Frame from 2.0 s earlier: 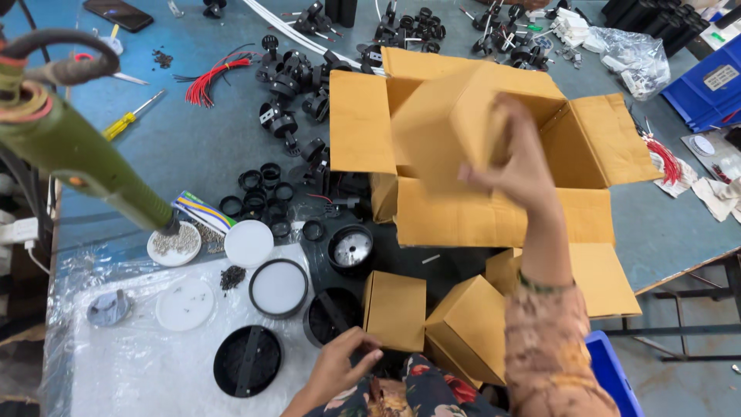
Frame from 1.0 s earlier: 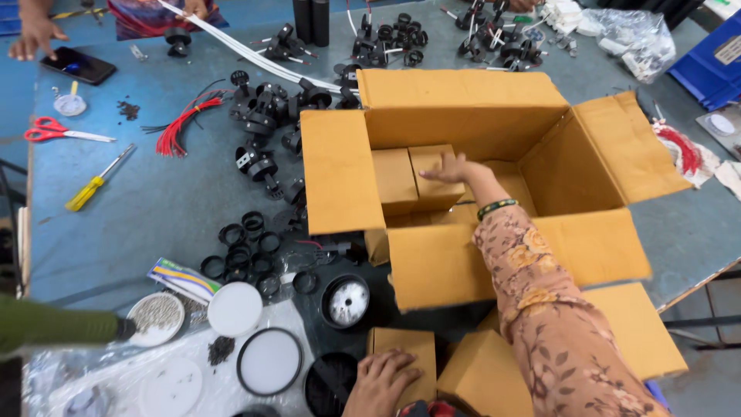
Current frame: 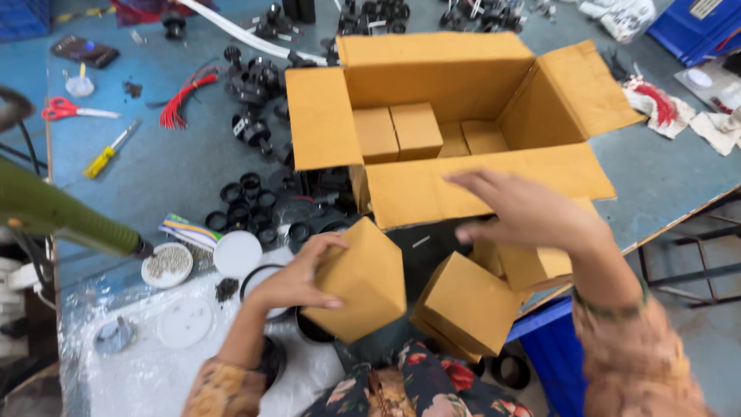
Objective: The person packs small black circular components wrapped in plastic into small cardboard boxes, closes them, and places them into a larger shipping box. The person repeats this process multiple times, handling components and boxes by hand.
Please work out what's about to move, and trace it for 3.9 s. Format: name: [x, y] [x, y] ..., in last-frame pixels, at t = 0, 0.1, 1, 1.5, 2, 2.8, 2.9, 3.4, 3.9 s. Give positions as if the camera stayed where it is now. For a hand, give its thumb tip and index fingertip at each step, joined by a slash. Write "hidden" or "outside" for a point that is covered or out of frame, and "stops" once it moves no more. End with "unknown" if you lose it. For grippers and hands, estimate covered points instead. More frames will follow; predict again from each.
small brown cardboard box: [357, 281] [323, 240] [393, 143] [389, 137] [391, 138] [389, 138] [390, 138] [398, 138] [398, 140]
left hand: [338, 308]/[346, 245] [274, 263]/[309, 194] [404, 127]/[390, 115] [395, 144]/[391, 118] [397, 149]/[391, 117] [385, 151]/[371, 123] [385, 150]/[372, 124] [388, 143]/[365, 108] [378, 130]/[365, 103]
right hand: [467, 242]/[448, 181] [522, 299]/[501, 234] [651, 282]/[664, 258] [649, 257]/[662, 240] [663, 249]/[670, 237] [412, 116]/[409, 156] [407, 122]/[400, 158] [418, 124]/[411, 155] [413, 123]/[404, 154]

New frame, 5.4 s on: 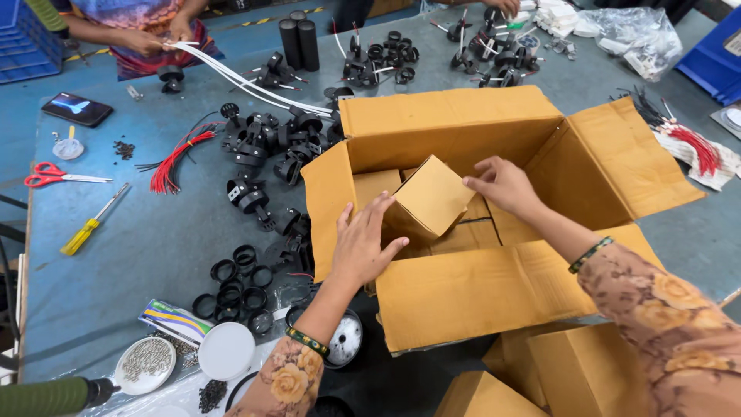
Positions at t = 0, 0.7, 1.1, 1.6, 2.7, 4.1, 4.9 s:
small brown cardboard box: [428, 199] [430, 230] [438, 185] [480, 177] [449, 225] [404, 249] [403, 220]
small brown cardboard box: [375, 188] [375, 188] [375, 188] [385, 201] [380, 193] [385, 192] [385, 216]
left hand: [406, 237]/[390, 196] [403, 248]/[391, 243] [401, 252]/[393, 197] [402, 239]/[395, 208] [406, 179]/[396, 168] [396, 186]/[396, 183] [225, 399]/[224, 385]
right hand: [463, 182]/[480, 171] [449, 214]/[455, 201] [468, 175]/[469, 161] [503, 167]/[511, 161] [466, 213]/[474, 219] [429, 258]/[433, 247] [461, 221]/[459, 204]

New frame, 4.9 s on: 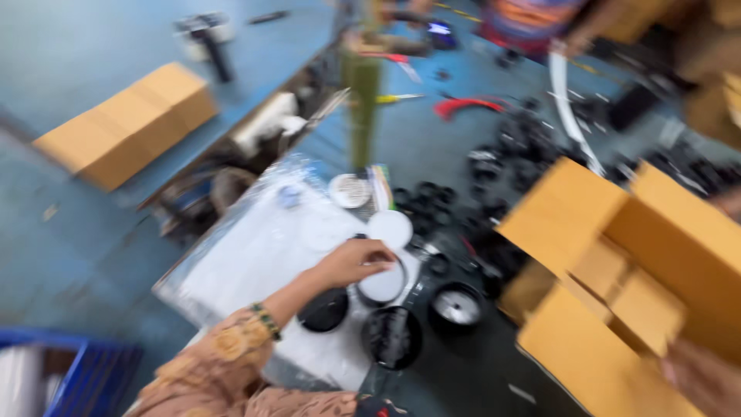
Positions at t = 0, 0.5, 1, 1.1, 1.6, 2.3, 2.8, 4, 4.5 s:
left hand: [391, 267]/[394, 259] [250, 318]/[225, 282] [249, 301]/[226, 282] [248, 301]/[226, 281] [251, 298]/[227, 281] [216, 296]/[211, 287] [196, 277]/[200, 279] [158, 252]/[164, 248] [106, 221]/[108, 220]

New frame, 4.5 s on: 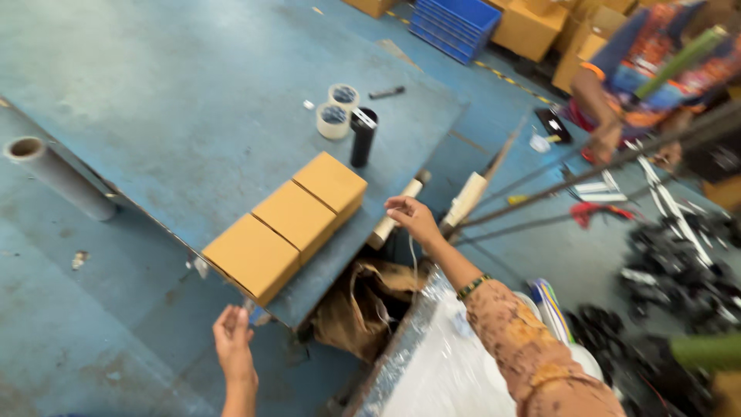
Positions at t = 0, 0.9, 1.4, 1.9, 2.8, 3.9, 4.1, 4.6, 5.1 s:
small brown cardboard box: [251, 257] [266, 244] [657, 408] outside outside outside stops
small brown cardboard box: [294, 219] [308, 268] outside outside outside outside outside outside outside
small brown cardboard box: [330, 186] [385, 267] outside outside outside outside stops
left hand: [240, 315]/[231, 308] [283, 264]/[275, 257] [507, 358]/[501, 323] outside outside outside outside stops
right hand: [389, 214]/[389, 204] [420, 291]/[426, 265] outside outside outside outside outside outside outside

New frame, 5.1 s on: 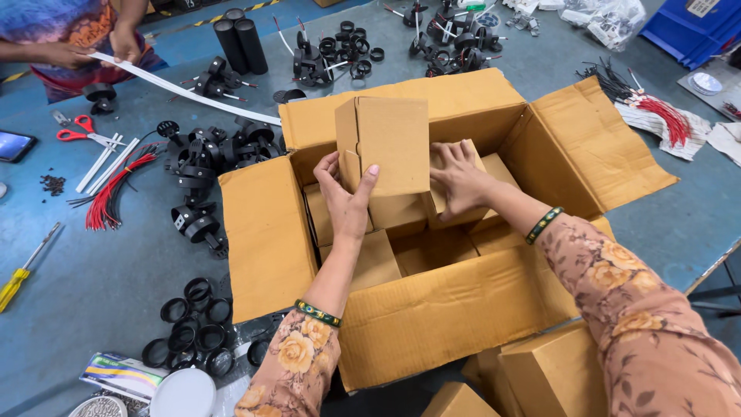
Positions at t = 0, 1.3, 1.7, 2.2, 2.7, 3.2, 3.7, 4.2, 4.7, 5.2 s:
small brown cardboard box: [383, 146] [391, 155] [393, 154] [391, 153] [389, 151] [391, 151] [394, 152] [397, 155] [408, 168] [409, 169]
small brown cardboard box: [455, 185] [460, 186] [468, 185] [464, 179] [478, 164] [464, 177] [465, 175] [481, 186] stops
small brown cardboard box: [498, 180] [498, 180] [498, 180] [498, 180] [498, 180] [498, 180] [498, 180] [515, 178] [510, 185] [503, 181]
left hand: [376, 169]/[337, 153] [381, 174]/[344, 157] [383, 174]/[346, 157] [383, 174]/[345, 156] [380, 171]/[342, 156] [381, 171]/[343, 155] [383, 171]/[347, 155] [387, 174]/[351, 157] [397, 182]/[360, 163] [398, 183]/[360, 164]
right hand: [441, 221]/[417, 170] [489, 203]/[474, 150] [464, 220]/[451, 160] [434, 227]/[426, 195] [461, 174]/[479, 135] [449, 180]/[471, 151] [438, 191]/[462, 159] [479, 242]/[486, 236] [488, 204]/[515, 185] [497, 214]/[521, 206]

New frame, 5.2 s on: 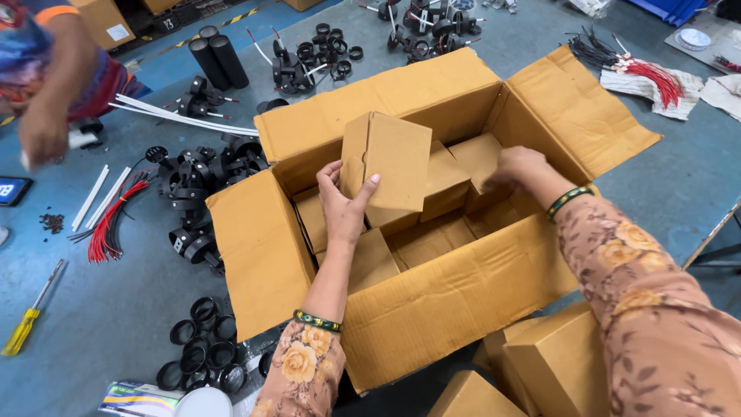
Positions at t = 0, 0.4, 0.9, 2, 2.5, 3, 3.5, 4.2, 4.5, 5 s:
small brown cardboard box: [387, 162] [394, 167] [400, 171] [393, 165] [396, 166] [399, 178] [405, 185] [429, 207] [429, 222] [447, 226]
left hand: [376, 178]/[338, 163] [385, 183]/[347, 167] [389, 186]/[350, 168] [384, 179]/[344, 162] [386, 179]/[346, 162] [389, 186]/[352, 168] [392, 188]/[360, 171] [397, 191]/[391, 178] [400, 197]/[399, 190] [411, 217]/[397, 206]
right hand: [486, 195]/[510, 185] [485, 202]/[492, 198] [481, 193]/[499, 188] [481, 186]/[509, 133] [482, 187]/[490, 159] [459, 197]/[471, 188] [454, 201]/[446, 184] [445, 180]/[433, 161] [438, 191]/[426, 175] [453, 184]/[456, 184]

